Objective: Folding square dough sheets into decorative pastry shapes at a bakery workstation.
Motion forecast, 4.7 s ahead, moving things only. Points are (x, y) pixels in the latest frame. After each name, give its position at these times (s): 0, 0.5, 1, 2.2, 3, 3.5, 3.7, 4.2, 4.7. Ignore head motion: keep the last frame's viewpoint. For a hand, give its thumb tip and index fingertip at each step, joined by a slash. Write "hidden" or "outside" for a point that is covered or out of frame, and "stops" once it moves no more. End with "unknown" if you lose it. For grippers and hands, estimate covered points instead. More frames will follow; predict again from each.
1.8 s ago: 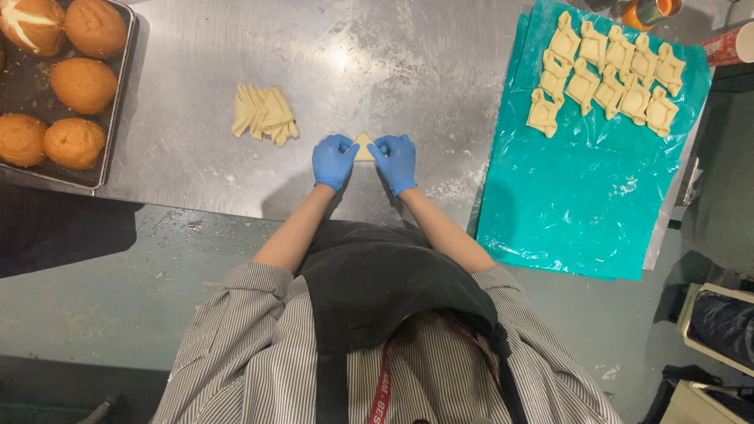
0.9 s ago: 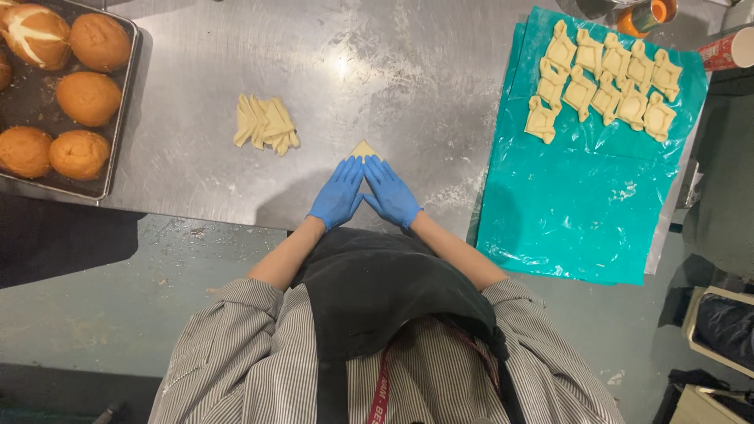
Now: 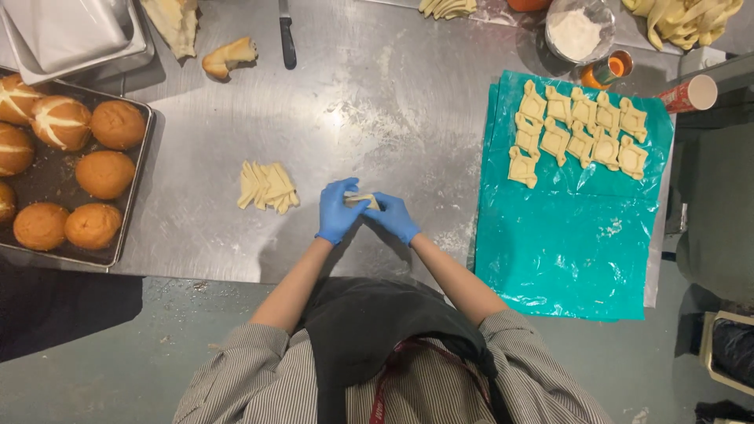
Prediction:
folded dough triangle: (362, 200) outside outside hidden hidden hidden hidden hidden hidden
stack of square dough sheets: hidden outside outside (443, 1) (371, 201) stops
left hand: (366, 199)/(356, 182) (354, 194)/(347, 197) (359, 199)/(353, 198) (360, 200)/(354, 202) (361, 200)/(352, 186) (366, 200)/(367, 184) (377, 213)/(379, 194) (356, 209)/(352, 201) (357, 209)/(354, 201)
right hand: (364, 210)/(366, 196) outside outside outside (376, 209)/(383, 182) (377, 210)/(381, 184) (374, 214)/(375, 194) (381, 226)/(381, 202) (378, 225)/(378, 217)

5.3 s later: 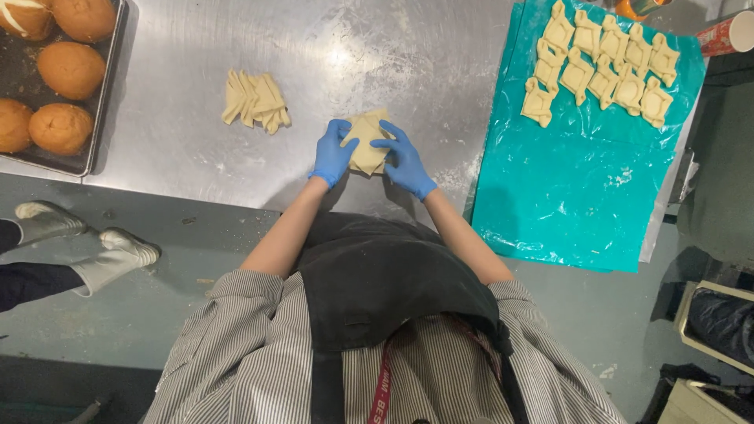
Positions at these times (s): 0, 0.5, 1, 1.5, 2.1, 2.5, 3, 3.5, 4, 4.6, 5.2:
square dough sheet: (368, 147) (365, 149) (367, 150) (368, 147) (370, 140) (369, 145) (375, 142) outside outside hidden hidden
square dough sheet: hidden hidden hidden hidden hidden hidden hidden (379, 133) (379, 133) (369, 134) (375, 151)
left hand: (356, 139)/(347, 126) (363, 151)/(356, 139) (361, 145)/(354, 144) (361, 143)/(350, 137) (367, 162)/(363, 134) (369, 172)/(359, 137) (378, 148)/(372, 129) (345, 117)/(338, 123) (350, 122)/(343, 128) (360, 141)/(350, 118) (374, 147)/(374, 137)
right hand: (384, 163)/(373, 143) (377, 145)/(378, 143) (374, 137)/(379, 133) (373, 137)/(386, 125) (374, 164)/(377, 137) (367, 173)/(372, 139) (382, 151)/(383, 130) outside outside (377, 154)/(385, 128) (391, 142)/(392, 126)

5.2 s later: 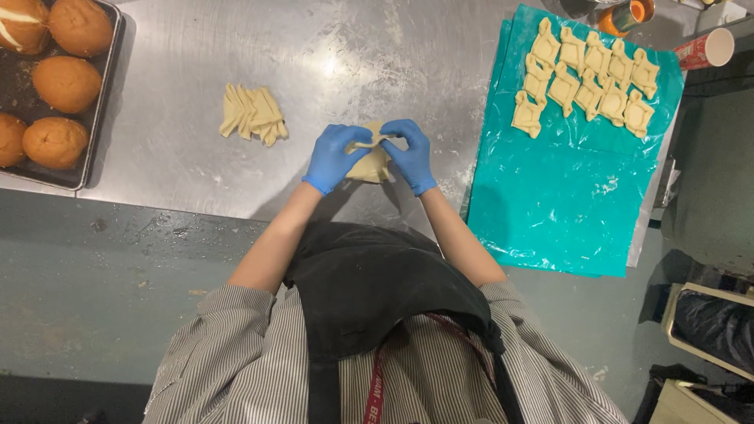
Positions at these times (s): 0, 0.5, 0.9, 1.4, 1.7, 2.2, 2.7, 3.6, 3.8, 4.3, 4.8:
square dough sheet: (369, 151) (365, 146) (367, 156) (368, 153) (368, 155) (373, 162) (373, 153) (383, 101) (386, 30) hidden hidden
left hand: (368, 147)/(368, 137) (366, 168)/(360, 147) (359, 157)/(356, 144) (358, 153)/(355, 144) (369, 194)/(375, 164) (363, 171)/(357, 147) (361, 156)/(358, 148) (325, 95)/(330, 99) (338, 106)/(336, 111) (356, 116)/(351, 114) (354, 135)/(350, 119)
right hand: (384, 142)/(385, 126) (370, 175)/(373, 168) (376, 159)/(380, 155) (375, 158)/(383, 148) (374, 176)/(383, 152) (376, 180)/(387, 155) (381, 163)/(384, 156) (393, 89)/(385, 84) (397, 24)/(393, 13) outside (377, 139)/(381, 117)

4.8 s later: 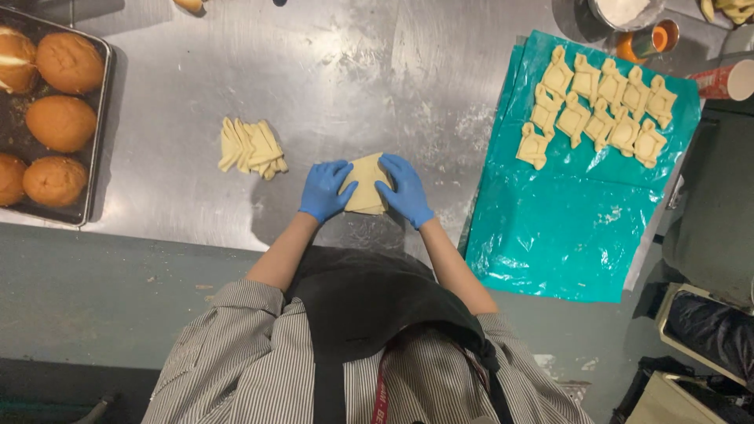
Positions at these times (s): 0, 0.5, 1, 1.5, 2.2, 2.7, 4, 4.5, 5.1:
square dough sheet: (365, 181) (361, 181) (365, 187) (363, 194) (361, 192) (363, 191) (366, 206) (373, 193) (376, 184)
left hand: (354, 181)/(351, 166) (355, 185)/(351, 177) (350, 187)/(351, 169) (357, 231)/(357, 215) (355, 197)/(348, 196) (359, 224)/(364, 205) (352, 219)/(356, 206) (369, 191)/(369, 182) (370, 174)/(374, 167)
right hand: (377, 183)/(382, 160) (368, 187)/(368, 171) (384, 210)/(374, 186) (373, 221)/(373, 213) (369, 196)/(372, 193) (385, 187)/(386, 187) (382, 214)/(381, 204) (395, 186)/(386, 180) (391, 180)/(387, 172)

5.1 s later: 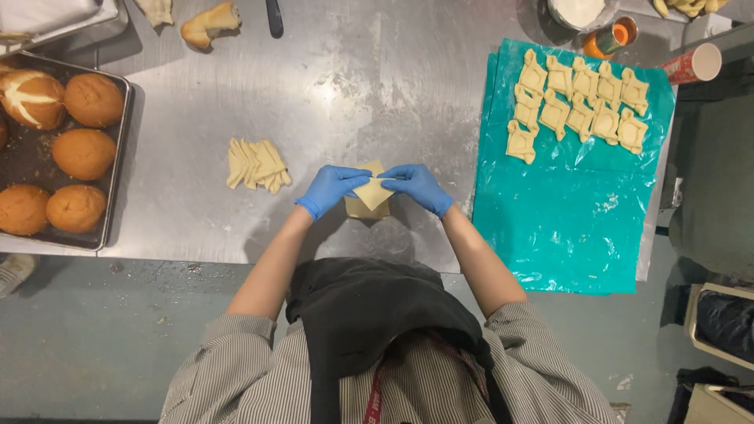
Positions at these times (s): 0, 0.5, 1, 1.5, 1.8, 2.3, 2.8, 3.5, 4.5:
square dough sheet: (372, 192) outside hidden hidden hidden hidden hidden hidden hidden
square dough sheet: hidden (369, 183) (369, 183) (361, 200) (360, 200) (359, 208) (361, 205) stops
left hand: (365, 179)/(368, 173) (349, 174)/(341, 180) (357, 188)/(345, 165) (354, 202)/(346, 183) (348, 197)/(346, 192) (360, 213)/(359, 200) (366, 231)/(366, 220) (353, 199)/(348, 187) (361, 230)/(365, 214)
right hand: (385, 183)/(382, 178) outside (378, 124)/(375, 111) (368, 205)/(370, 182) (367, 205)/(367, 182) (366, 217)/(366, 201) (372, 228)/(368, 215) (362, 201)/(370, 194) (375, 204)/(380, 203)

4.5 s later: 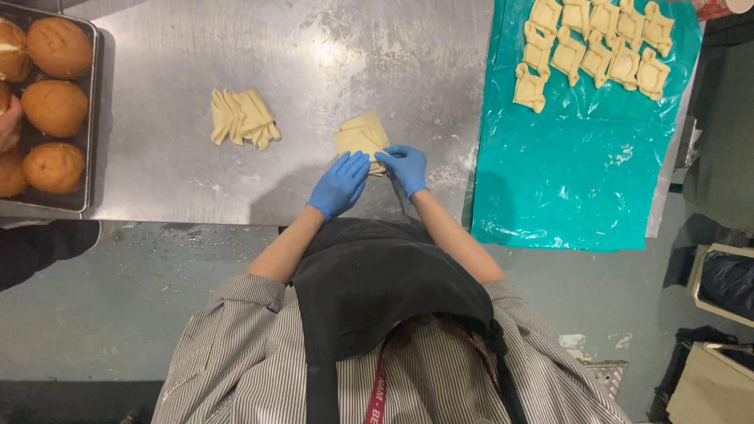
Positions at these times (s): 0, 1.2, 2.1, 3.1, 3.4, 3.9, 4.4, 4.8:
square dough sheet: (366, 151) (356, 146) outside hidden hidden hidden hidden hidden
left hand: (363, 179)/(367, 163) (360, 164)/(348, 156) (339, 127)/(331, 131) (346, 142)/(337, 133) (353, 138)/(350, 124) (348, 148)/(354, 143) (352, 166)/(359, 159) (352, 164)/(355, 148)
right hand: (378, 154)/(383, 153) (359, 166)/(350, 131) outside (362, 144)/(361, 124) (363, 138)/(364, 127) (371, 150)/(360, 139) (372, 160)/(360, 142) (368, 160)/(358, 144)

